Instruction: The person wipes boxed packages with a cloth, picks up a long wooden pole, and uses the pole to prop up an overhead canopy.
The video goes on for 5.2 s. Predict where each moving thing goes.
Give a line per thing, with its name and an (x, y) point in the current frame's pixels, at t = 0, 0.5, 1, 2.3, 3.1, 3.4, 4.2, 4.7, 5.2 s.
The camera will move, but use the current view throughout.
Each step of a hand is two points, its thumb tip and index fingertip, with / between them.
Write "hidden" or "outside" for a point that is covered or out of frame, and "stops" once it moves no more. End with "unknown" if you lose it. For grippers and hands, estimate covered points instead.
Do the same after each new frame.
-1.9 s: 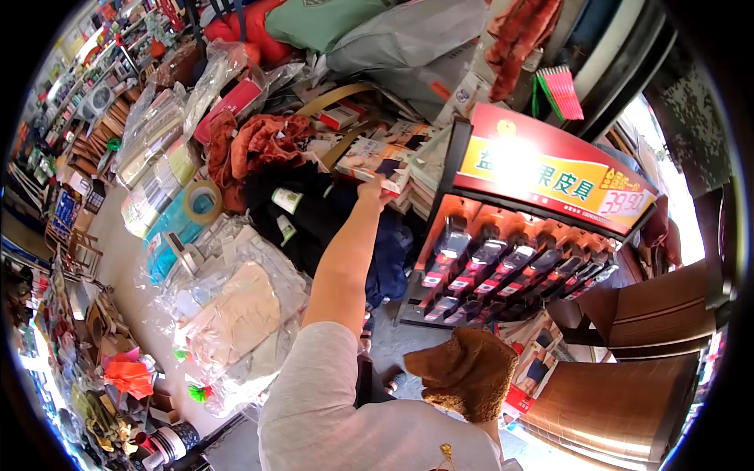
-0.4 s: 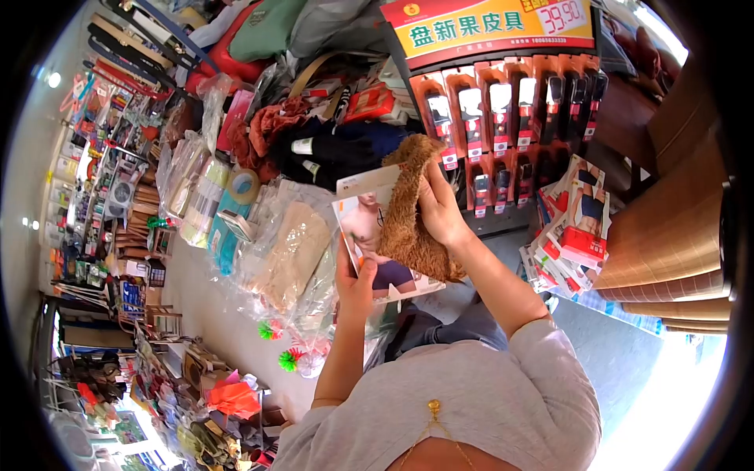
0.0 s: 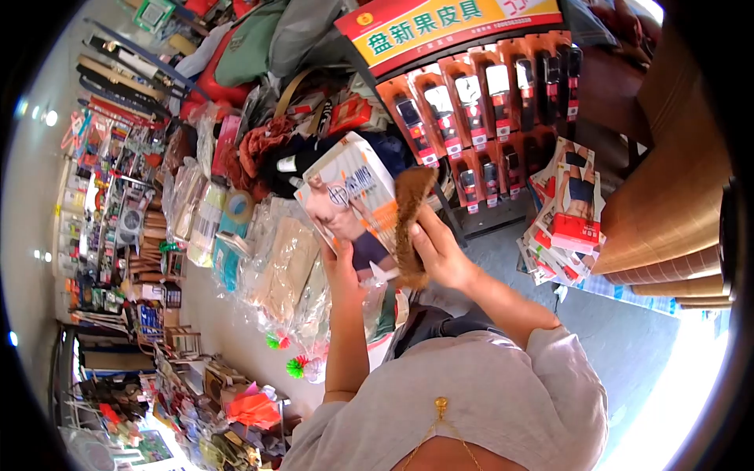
brown cleaning cloth: (410, 218) (407, 208) (395, 225) (401, 200) (393, 193) (408, 190) (395, 205) (423, 199) (401, 203)
white and orange underwear box: (351, 210) (374, 248) (372, 255) (385, 256) (369, 249) (370, 244) (357, 219) (366, 197) (394, 246)
left hand: (344, 239)/(326, 220) (366, 278)/(332, 243) (362, 289)/(332, 258) (368, 295)/(352, 258) (346, 278)/(323, 247) (349, 274)/(325, 244) (346, 244)/(324, 227) (360, 219)/(347, 212) (383, 229)/(367, 190)
right hand: (413, 228)/(407, 201) (392, 208)/(394, 192) (397, 214)/(396, 207) (388, 187)/(381, 189) (400, 178)/(389, 187) (417, 161)/(398, 167) (398, 217)/(399, 196) (422, 210)/(441, 192) (408, 213)/(401, 178)

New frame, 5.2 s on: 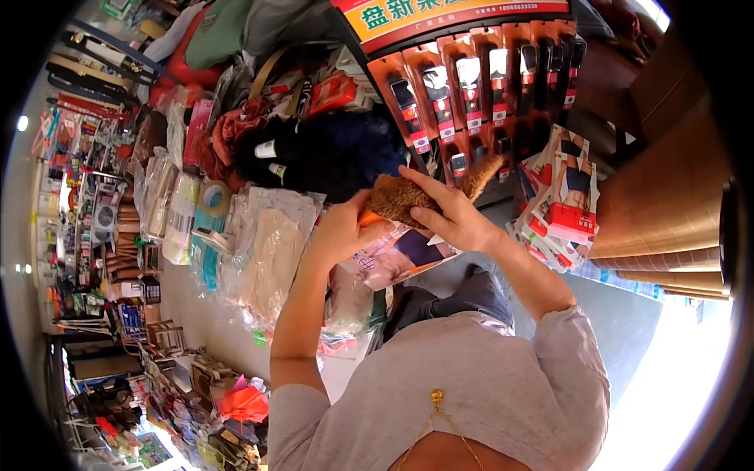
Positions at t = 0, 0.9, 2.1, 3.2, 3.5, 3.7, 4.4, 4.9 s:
brown cleaning cloth: (410, 200) (436, 209) (489, 224) (591, 277) (571, 261) (568, 295) (579, 313) (579, 295)
white and orange underwear box: (398, 245) (391, 236) (426, 187) (584, 161) (565, 132) (564, 159) (582, 186) (585, 185)
left hand: (386, 226)/(366, 182) (368, 238)/(352, 220) (381, 181)/(417, 172) (562, 149)/(579, 156) (545, 114)/(549, 121) (548, 137)/(546, 140) (570, 167)/(560, 156) (579, 172)/(565, 171)
right hand: (419, 211)/(409, 171) (451, 215)/(441, 194) (484, 240)/(487, 209) (565, 256)/(573, 243) (578, 279)/(581, 270) (570, 305)/(574, 299) (577, 322)/(582, 318) (578, 306)/(583, 302)

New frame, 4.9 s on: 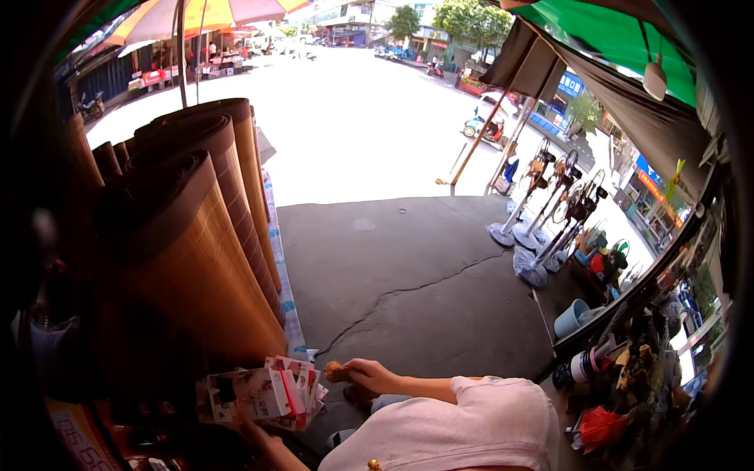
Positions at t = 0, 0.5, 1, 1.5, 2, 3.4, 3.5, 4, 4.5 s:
brown cleaning cloth: (341, 376) (332, 355) (330, 337) (327, 387) (296, 370) hidden hidden hidden (342, 363)
white and orange underwear box: (244, 396) (244, 401) (187, 419) (204, 395) (200, 389) hidden hidden hidden hidden
left hand: (239, 410)/(240, 413) (232, 419)/(233, 410) (171, 422)/(159, 417) (188, 386)/(186, 377) (223, 394)/(213, 387) unknown
right hand: (350, 372)/(343, 368) (340, 349)/(333, 345) (332, 328)/(325, 327) (331, 376)/(326, 374) (303, 365)/(296, 364) (334, 365)/(322, 363) (336, 362)/(325, 357) (347, 352)/(338, 349) (343, 355)/(334, 350)

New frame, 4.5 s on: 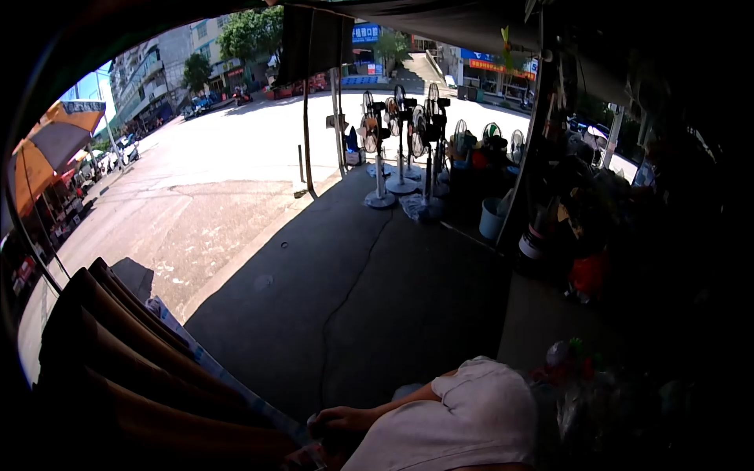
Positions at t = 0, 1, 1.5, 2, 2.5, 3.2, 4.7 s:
brown cleaning cloth: (328, 431) (332, 432) (330, 428) (352, 396) (424, 298) (424, 258) (537, 287)
right hand: (322, 426)/(312, 426) (327, 423)/(316, 422) (326, 420)/(315, 420) (350, 382)/(341, 384) (427, 286)/(420, 285) (438, 264)/(436, 265) (539, 268)/(536, 275)

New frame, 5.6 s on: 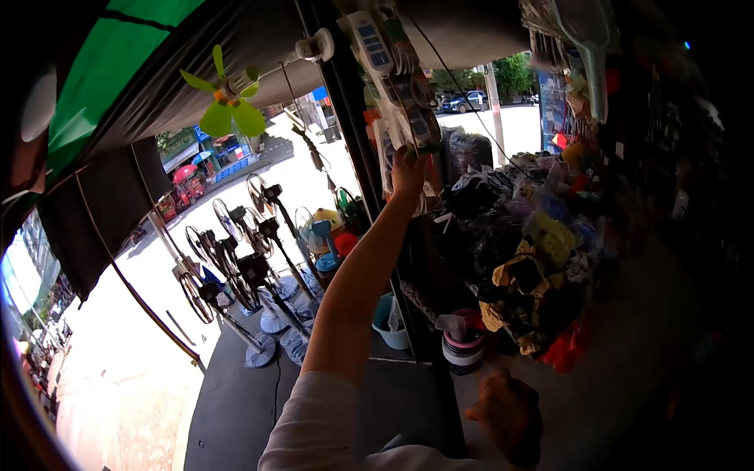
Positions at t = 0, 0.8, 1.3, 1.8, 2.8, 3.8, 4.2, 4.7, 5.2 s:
brown cleaning cloth: (509, 414) (479, 367) (501, 374) (521, 384) hidden (508, 381) (464, 363) (477, 375) (478, 409)
thin cord with white plug: hidden (378, 125) (368, 125) (310, 60) (345, 174) (351, 144) (361, 147) (364, 154) hidden
left hand: (424, 158)/(406, 149) (384, 134)/(392, 134) (374, 124)/(381, 122) (333, 66)/(322, 49) (396, 260)/(397, 248) (354, 135)/(337, 130) (360, 86)/(358, 70) (373, 200)/(360, 184) (417, 415)/(420, 403)
right hand: (492, 400)/(492, 399) (452, 360)/(454, 361) (471, 370)/(471, 371) (496, 376)/(494, 378) (491, 380)/(490, 382) (460, 379)/(465, 382) (435, 358)/(444, 361) (455, 382)/(468, 377) (467, 410)/(470, 389)

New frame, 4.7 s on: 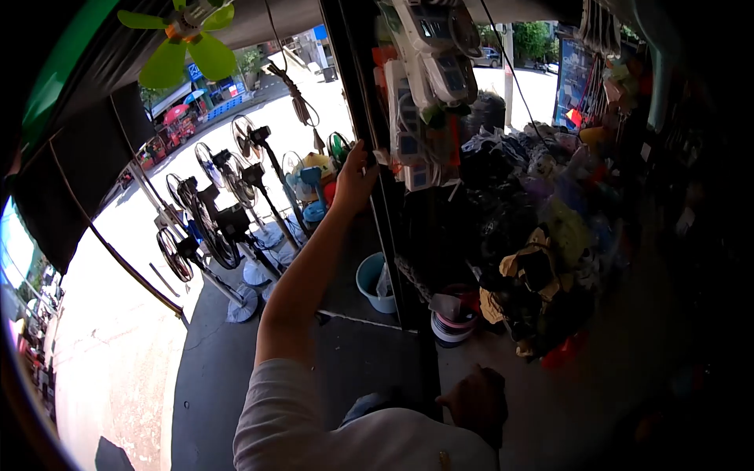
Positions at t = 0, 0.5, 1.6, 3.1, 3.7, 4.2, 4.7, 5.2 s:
brown cleaning cloth: (477, 400) (471, 433) outside (701, 302) (705, 260) (696, 212) (691, 190) (685, 180)
left hand: (376, 170)/(360, 145) (404, 419)/(407, 404) outside (626, 312)/(623, 315) (678, 233)/(676, 233) (676, 197)/(674, 196) (674, 180)/(673, 176) (667, 180)/(665, 177)
right hand: (452, 405)/(466, 400) (459, 433)/(466, 410) outside (699, 298)/(700, 303) (705, 257)/(706, 259) (697, 209)/(695, 208) (690, 187)/(689, 186) (683, 176)/(682, 176)

